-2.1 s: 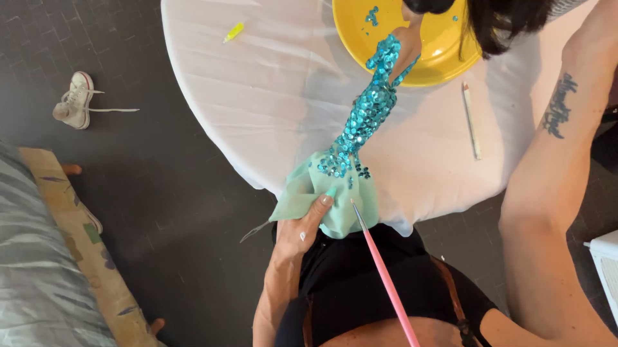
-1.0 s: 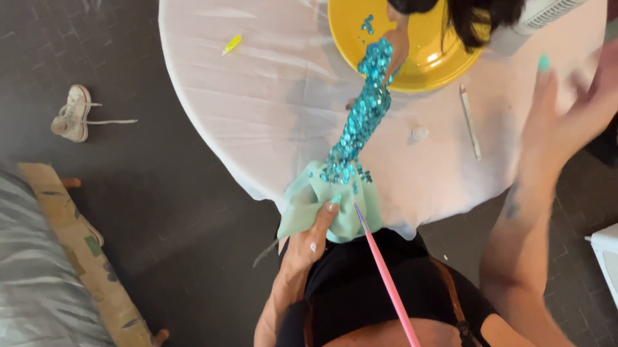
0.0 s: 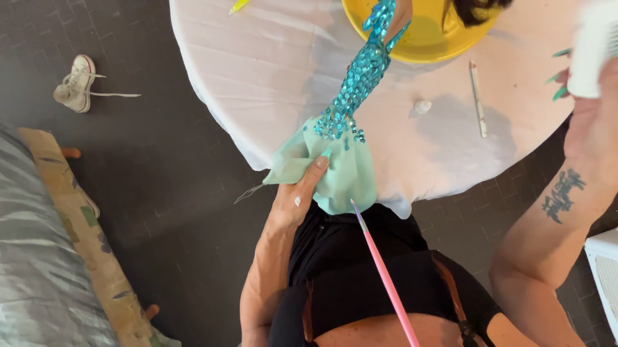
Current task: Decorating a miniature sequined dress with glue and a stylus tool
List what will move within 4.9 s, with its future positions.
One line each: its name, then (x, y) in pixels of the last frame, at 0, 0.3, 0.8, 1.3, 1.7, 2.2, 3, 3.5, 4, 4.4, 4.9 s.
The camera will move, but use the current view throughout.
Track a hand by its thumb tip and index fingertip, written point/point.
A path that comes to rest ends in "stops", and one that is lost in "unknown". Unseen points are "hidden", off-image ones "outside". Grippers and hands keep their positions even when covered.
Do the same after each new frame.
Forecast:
doll in turquoise sequined dress: (352, 93) (354, 89) (348, 89) (352, 86) (355, 81) (354, 82) (350, 89) (347, 87) (347, 81) (352, 86) (351, 85)
white glue bottle: (595, 46) (574, 61) (536, 90) (568, 68) (345, 140) (343, 147) (389, 129) (477, 74) (583, 7) stops
left hand: (323, 157)/(330, 135) (328, 147)/(337, 129) (326, 148)/(334, 130) (327, 144)/(336, 130) (323, 147)/(330, 122) (325, 147)/(330, 126) (333, 147)/(341, 128) (326, 144)/(334, 123) (323, 142)/(328, 120) (326, 144)/(332, 127) (325, 143)/(331, 127)
right hand: (602, 61)/(593, 46) (613, 91)/(587, 83) (601, 94)/(568, 41) (615, 85)/(592, 28) (329, 170)/(338, 103) (322, 176)/(331, 113) (376, 142)/(385, 92) unknown

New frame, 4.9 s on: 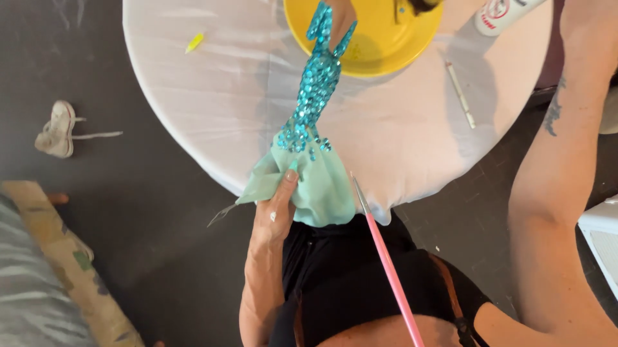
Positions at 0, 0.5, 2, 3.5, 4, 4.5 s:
thin pink brush: (388, 265) (388, 265) (388, 265) (388, 265) (399, 270) (391, 192)

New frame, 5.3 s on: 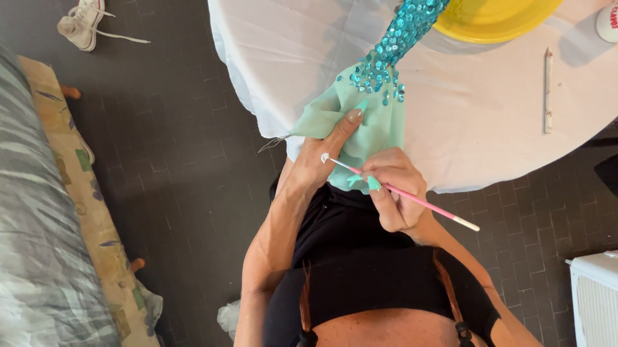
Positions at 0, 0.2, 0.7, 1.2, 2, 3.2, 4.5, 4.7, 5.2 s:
doll in turquoise sequined dress: (389, 53) (387, 51) (386, 67) (390, 85) (392, 86) (382, 60) stops
thin pink brush: (406, 195) (420, 187) (512, 83) (517, 97) (455, 143) (439, 189) (476, 106) (470, 101) (463, 96)
left hand: (367, 107)/(370, 104) (370, 102)/(370, 96) (357, 128)/(365, 108) (368, 153)/(364, 133) (378, 162)/(365, 147) (375, 119)/(364, 104) (377, 114)/(363, 100) (372, 114)/(363, 103) (367, 115)/(366, 107)
right hand: (372, 183)/(367, 176) (394, 179)/(385, 174) (493, 75)/(499, 66) (474, 91)/(481, 84) (411, 123)/(404, 130) (393, 194)/(390, 193) (433, 88)/(440, 94) (427, 86)/(434, 91) (421, 84)/(424, 84)

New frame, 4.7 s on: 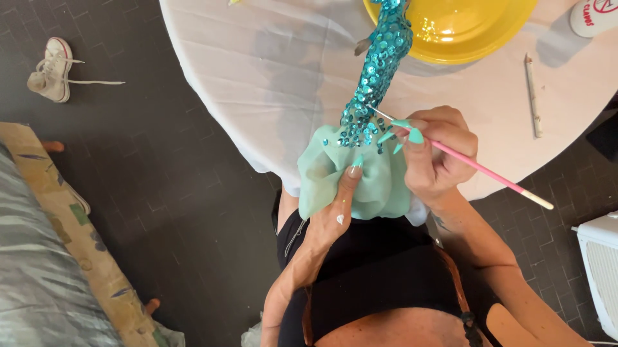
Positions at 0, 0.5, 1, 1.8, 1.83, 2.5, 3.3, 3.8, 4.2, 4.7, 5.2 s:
thin pink brush: (462, 157) (455, 155) (459, 155) (459, 157) (458, 157) (460, 158) (436, 230) (452, 203) (501, 118) (480, 123) (480, 120)
right hand: (413, 130)/(421, 132) (407, 129)/(410, 126) (414, 131)/(417, 128) (407, 130)/(412, 132) (407, 131)/(412, 132) (403, 130)/(411, 132) (379, 226)/(381, 217) (401, 215)/(398, 210) (462, 106)/(465, 106) (431, 107)/(436, 108) (431, 106)/(436, 106)

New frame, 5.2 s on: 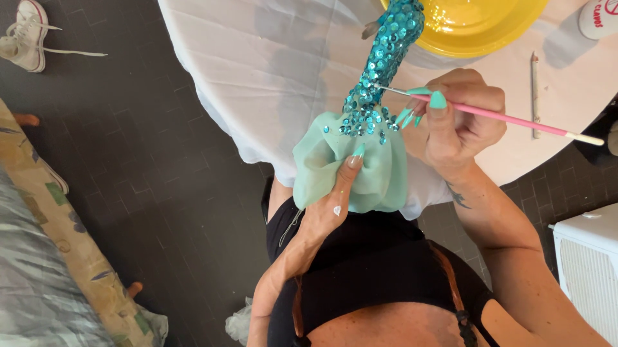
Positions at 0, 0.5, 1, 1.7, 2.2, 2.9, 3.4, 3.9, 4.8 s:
thin pink brush: (489, 114) (488, 111) (489, 112) (488, 110) (490, 112) (505, 107) (487, 110) (499, 110) (486, 114)
left hand: (357, 155)/(359, 135) (357, 156)/(360, 135) (356, 156)/(358, 135) (356, 156)/(358, 135) (357, 156)/(359, 134) (354, 156)/(355, 131) (351, 156)/(348, 129) (354, 156)/(354, 132) (356, 158)/(356, 136)
right hand: (439, 96)/(444, 97) (436, 95)/(442, 94) (436, 95)/(442, 94) (437, 91)/(442, 92) (443, 91)/(449, 93) (466, 87)/(465, 86) (444, 90)/(447, 92) (455, 89)/(454, 87) (441, 91)/(448, 81)

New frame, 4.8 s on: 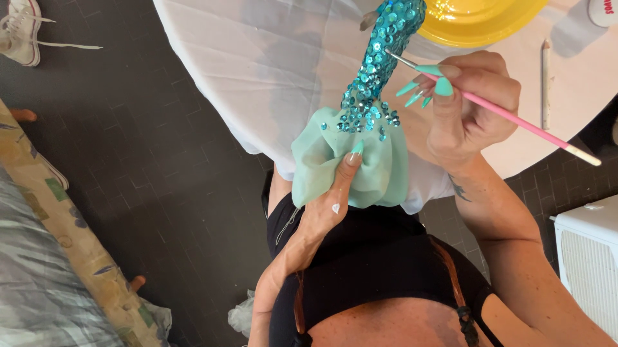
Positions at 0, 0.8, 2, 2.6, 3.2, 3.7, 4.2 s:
thin pink brush: (493, 107) (511, 93) (511, 90) (512, 93) (464, 214) (446, 214) (450, 202)
left hand: (356, 153)/(357, 130) (360, 154)/(355, 128) (359, 154)/(356, 130) (360, 155)/(357, 129) (361, 155)/(354, 129) (369, 143)/(367, 134) (371, 146)/(361, 128)
right hand: (446, 83)/(453, 72) (460, 67)/(474, 58) (462, 58)/(474, 51) (460, 58)/(473, 54) (402, 210)/(392, 205) (379, 217)/(378, 205) (382, 212)/(379, 202)

